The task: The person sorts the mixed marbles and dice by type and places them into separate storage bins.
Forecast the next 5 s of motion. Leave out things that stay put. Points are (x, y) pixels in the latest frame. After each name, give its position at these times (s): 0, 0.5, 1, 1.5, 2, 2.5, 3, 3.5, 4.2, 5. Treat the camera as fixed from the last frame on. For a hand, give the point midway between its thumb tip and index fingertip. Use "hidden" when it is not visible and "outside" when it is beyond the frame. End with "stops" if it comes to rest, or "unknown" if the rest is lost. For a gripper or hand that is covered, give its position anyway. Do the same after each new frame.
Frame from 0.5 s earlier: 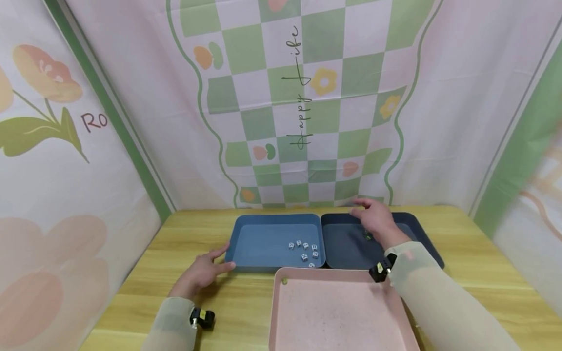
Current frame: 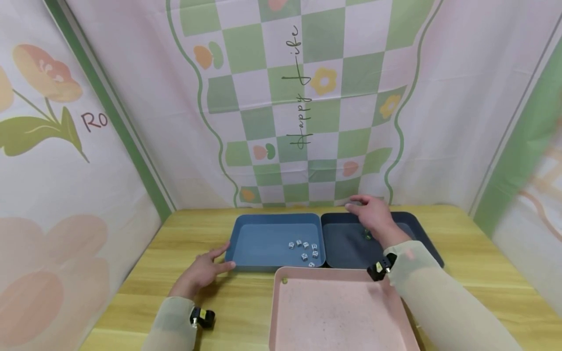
right hand: (359, 201) (348, 202) (344, 205) (305, 253) (295, 278) (294, 279) (295, 280) (299, 280) (305, 279) (308, 278)

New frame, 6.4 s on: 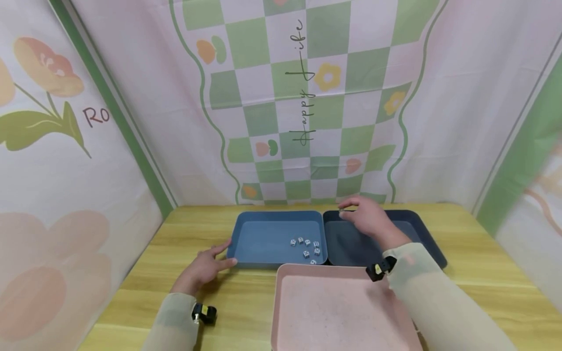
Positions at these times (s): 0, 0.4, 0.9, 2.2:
right hand: (350, 211) (364, 209) (369, 210) (367, 196)

